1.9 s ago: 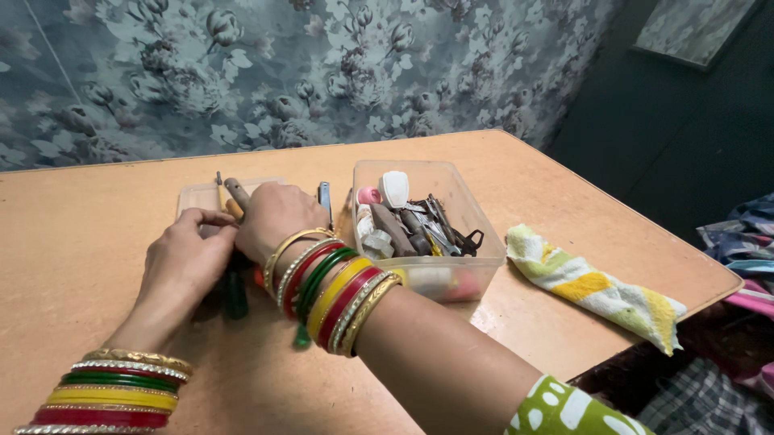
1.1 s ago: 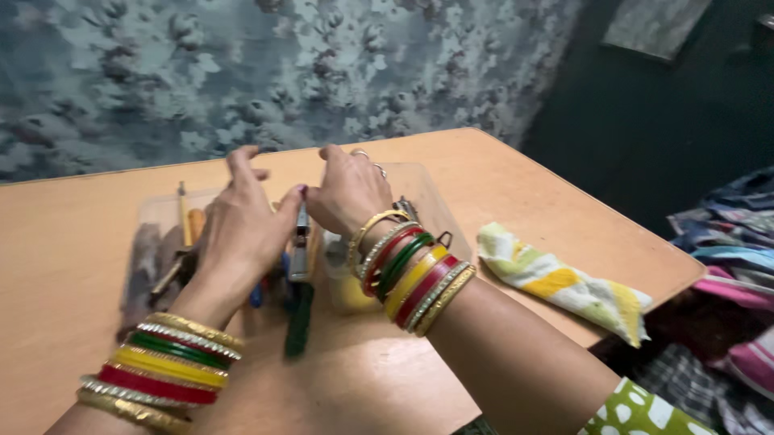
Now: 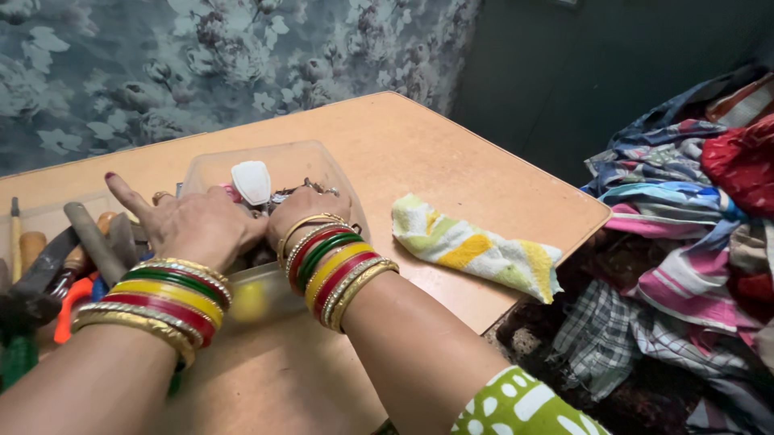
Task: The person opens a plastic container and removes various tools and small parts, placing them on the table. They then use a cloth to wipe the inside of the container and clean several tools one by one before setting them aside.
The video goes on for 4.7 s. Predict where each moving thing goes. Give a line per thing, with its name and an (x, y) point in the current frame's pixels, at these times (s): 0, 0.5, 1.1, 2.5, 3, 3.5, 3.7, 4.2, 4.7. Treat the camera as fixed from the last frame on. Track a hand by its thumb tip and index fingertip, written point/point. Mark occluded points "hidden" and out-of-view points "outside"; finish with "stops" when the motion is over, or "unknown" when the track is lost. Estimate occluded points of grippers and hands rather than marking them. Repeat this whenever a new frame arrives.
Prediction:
grey steel chisel: hidden hidden (249, 198) (82, 136) (24, 264) (64, 325) (53, 311) stops
dark metal hand tool: hidden hidden hidden (155, 163) (61, 224) hidden hidden hidden hidden
left hand: (269, 211)/(223, 216) (267, 229)/(222, 209) (278, 214)/(224, 201) (71, 99)/(11, 114) outside (77, 274)/(29, 290) (65, 250)/(13, 239) (204, 204)/(167, 195) (196, 219)/(178, 183)
right hand: (285, 222)/(299, 218) (296, 214)/(301, 213) (291, 225)/(301, 217) (140, 113)/(156, 150) (57, 230)/(113, 241) (65, 249)/(132, 235) (79, 236)/(131, 222) (249, 183)/(245, 164) (241, 227)/(241, 215)

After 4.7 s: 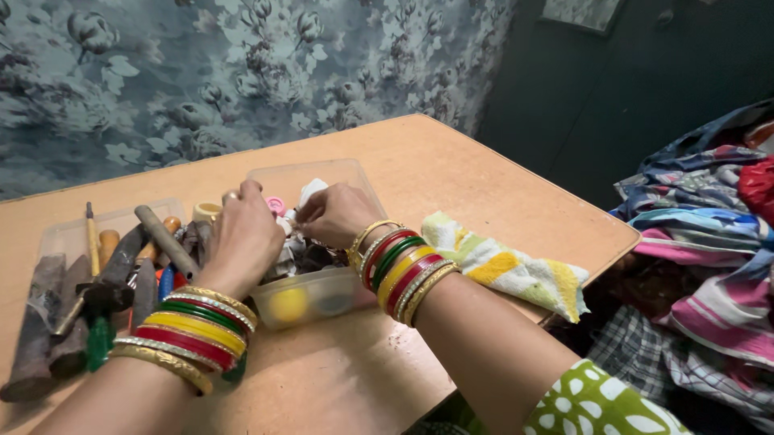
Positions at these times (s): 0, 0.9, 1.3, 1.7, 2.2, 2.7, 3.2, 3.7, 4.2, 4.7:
clear plastic container: (317, 242) (317, 242) (317, 242) (317, 242) (305, 239) (295, 199) (311, 181) (294, 169) (298, 164) (303, 173)
grey metal pipe fitting: (288, 254) (274, 171) (195, 224) (193, 232) (190, 242) (190, 242) (190, 242) hidden hidden hidden
heap of small hardware parts: (308, 256) (308, 256) (308, 256) (308, 256) (308, 256) (298, 212) (314, 196) (299, 190) (299, 194) (304, 197)
left hand: (266, 220)/(252, 188) (267, 169)/(261, 144) (203, 253)/(185, 199) (221, 218)/(208, 181) (255, 223)/(228, 195) (236, 188)/(228, 149) (246, 180)/(233, 160) (230, 184)/(216, 167) (243, 199)/(231, 181) (242, 194)/(226, 177)
right hand: (303, 229)/(301, 220) (266, 177)/(273, 159) (183, 226)/(195, 202) (263, 192)/(264, 175) (357, 201)/(373, 191) (374, 166)/(377, 159) (379, 156)/(385, 145) (352, 140)/(357, 128) (331, 133)/(338, 117) (345, 160)/(356, 124)

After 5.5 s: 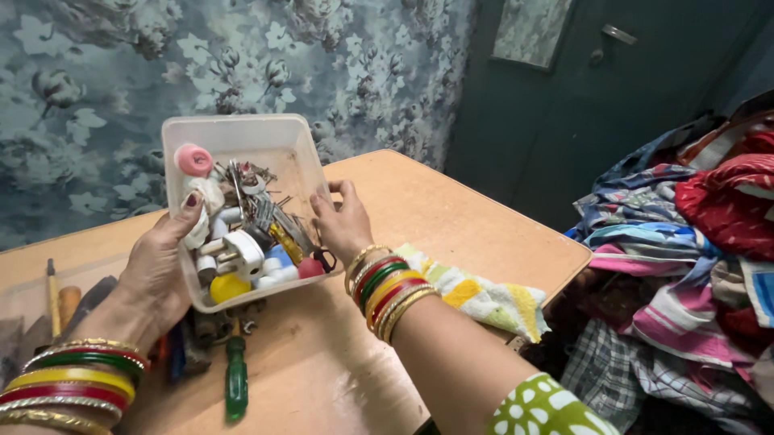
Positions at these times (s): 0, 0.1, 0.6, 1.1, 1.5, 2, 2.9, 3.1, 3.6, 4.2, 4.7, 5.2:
clear plastic container: (249, 211) (240, 208) (242, 209) (270, 224) (265, 231) (285, 213) (284, 277) (270, 292) (202, 285) (185, 209) (277, 134) (310, 200)
heap of small hardware parts: (248, 232) (241, 230) (252, 233) (281, 240) (278, 265) (242, 304) stops
left hand: (194, 195)/(224, 194) (185, 192)/(216, 191) (179, 198)/(219, 207) (224, 189)/(248, 212) (246, 189)/(222, 211) (255, 228)/(246, 143) (202, 286)/(203, 211) (178, 309)/(185, 221) (141, 252)/(160, 216) (144, 206)/(172, 139) (267, 186)/(241, 106) (323, 205)/(309, 176)
right hand: (313, 195)/(322, 192) (308, 194)/(315, 187) (307, 191)/(306, 180) (290, 176)/(311, 166) (249, 201)/(281, 171) (256, 218)/(252, 167) (238, 270)/(219, 221) (226, 284)/(196, 236) (220, 314)/(178, 228) (224, 254)/(196, 157) (284, 155)/(316, 102) (340, 155)/(358, 152)

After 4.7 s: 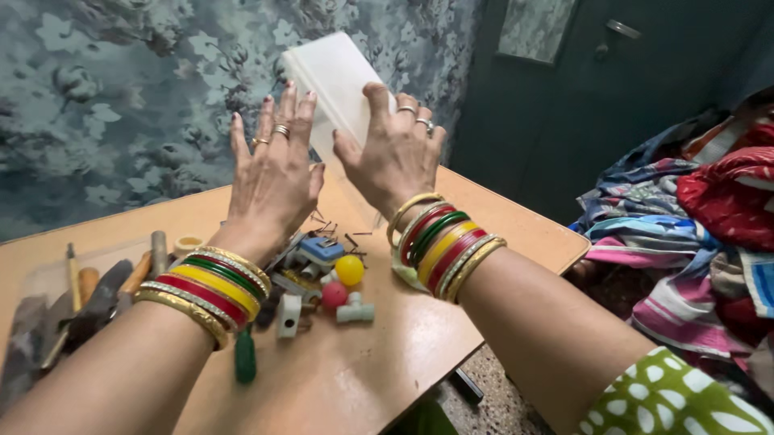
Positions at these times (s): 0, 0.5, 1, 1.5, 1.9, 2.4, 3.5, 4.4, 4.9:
clear plastic container: (348, 115) (364, 177) (388, 220) (402, 192) (391, 198) (375, 219) (386, 224) stops
left hand: (322, 167)/(306, 92) (367, 188)/(352, 161) (382, 200)/(367, 183) (365, 196)/(373, 168) (351, 190)/(345, 172) (347, 220)/(329, 211) (296, 260)/(277, 237) (291, 247)/(303, 247) (271, 231)/(284, 231)
right hand: (342, 137)/(373, 88) (385, 141)/(399, 138) (431, 194)/(418, 174) (450, 170)/(441, 148) (440, 179)/(426, 160) (428, 198)/(414, 183) (300, 250)/(297, 245) (339, 248)/(328, 240) (332, 257)/(318, 245)

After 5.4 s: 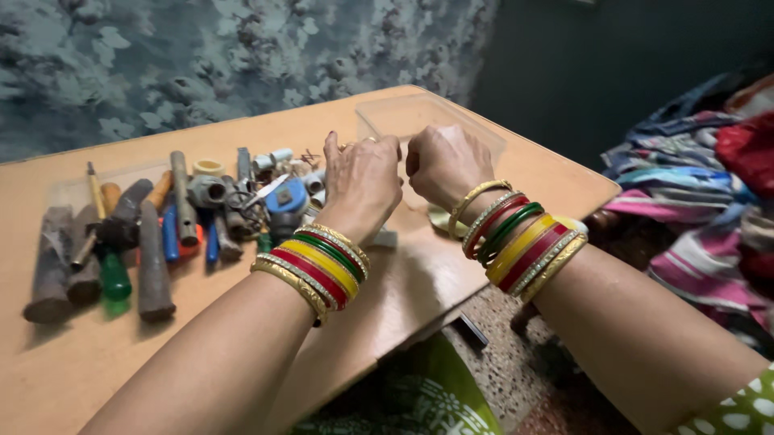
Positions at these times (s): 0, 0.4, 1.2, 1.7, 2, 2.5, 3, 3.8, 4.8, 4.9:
clear plastic container: (426, 139) (426, 139) (426, 139) (407, 146) (436, 135) (445, 146) stops
yellow, green and white cloth: (502, 227) (525, 224) (372, 128) (347, 89) (345, 87) (373, 63) (426, 99) (485, 148) (480, 136) (496, 143)
left hand: (392, 174)/(391, 160) (407, 188)/(409, 166) (336, 92)/(308, 81) (313, 64)/(275, 57) (322, 69)/(287, 58) (319, 64)/(284, 38) (371, 163)/(351, 131) (374, 202)/(366, 174) (351, 168)/(337, 167) (353, 169)/(340, 167)
right hand: (419, 171)/(414, 171) (451, 211)/(454, 208) (396, 134)/(422, 118) (401, 182)/(399, 189) (428, 157)/(426, 162) (357, 114)/(360, 102) (382, 111)/(396, 77) (417, 167)/(413, 141) (392, 146)/(395, 125) (409, 132)/(415, 111)

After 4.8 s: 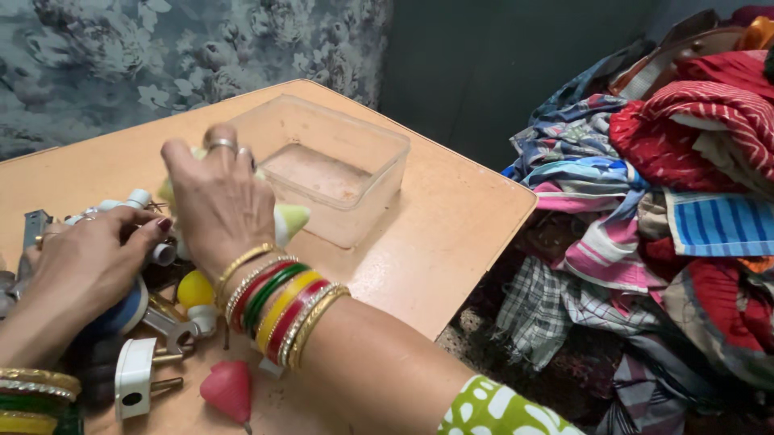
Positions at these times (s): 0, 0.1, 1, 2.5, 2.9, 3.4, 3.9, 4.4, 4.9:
clear plastic container: (317, 167) (317, 167) outside hidden hidden hidden hidden hidden hidden
yellow, green and white cloth: (242, 205) (269, 211) outside outside outside (7, 248) outside outside outside
left hand: (155, 226)/(143, 223) (158, 228)/(147, 224) outside outside outside outside outside outside outside
right hand: (190, 198)/(187, 169) (213, 175)/(214, 147) outside outside outside (1, 209)/(46, 204) outside outside outside

